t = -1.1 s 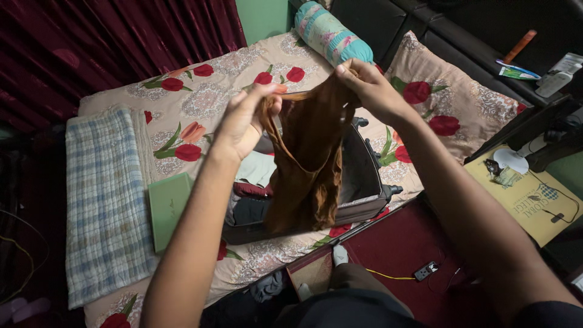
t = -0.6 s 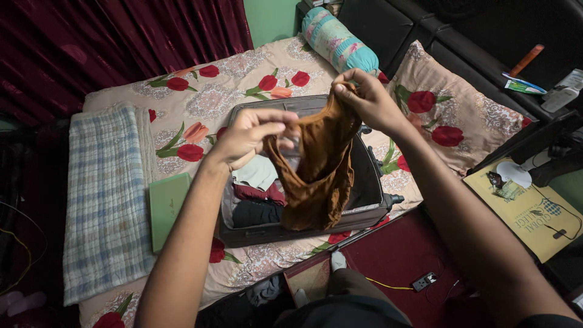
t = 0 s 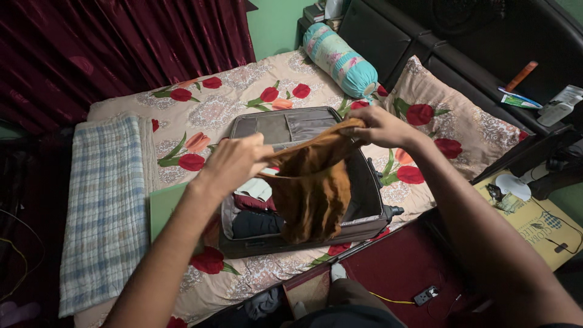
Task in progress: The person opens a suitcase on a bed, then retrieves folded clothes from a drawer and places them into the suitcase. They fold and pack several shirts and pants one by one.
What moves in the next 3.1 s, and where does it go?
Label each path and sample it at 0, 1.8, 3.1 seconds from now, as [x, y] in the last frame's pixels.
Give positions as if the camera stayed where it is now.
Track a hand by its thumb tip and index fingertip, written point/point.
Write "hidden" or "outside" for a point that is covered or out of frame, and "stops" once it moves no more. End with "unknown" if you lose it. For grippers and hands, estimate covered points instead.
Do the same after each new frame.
brown tank top: [312, 182] [324, 201] [323, 199]
left hand: [271, 169]/[270, 153] [307, 250]/[320, 223] [311, 195]/[312, 157]
right hand: [346, 131]/[343, 129] [335, 108]/[327, 96] [325, 196]/[315, 190]

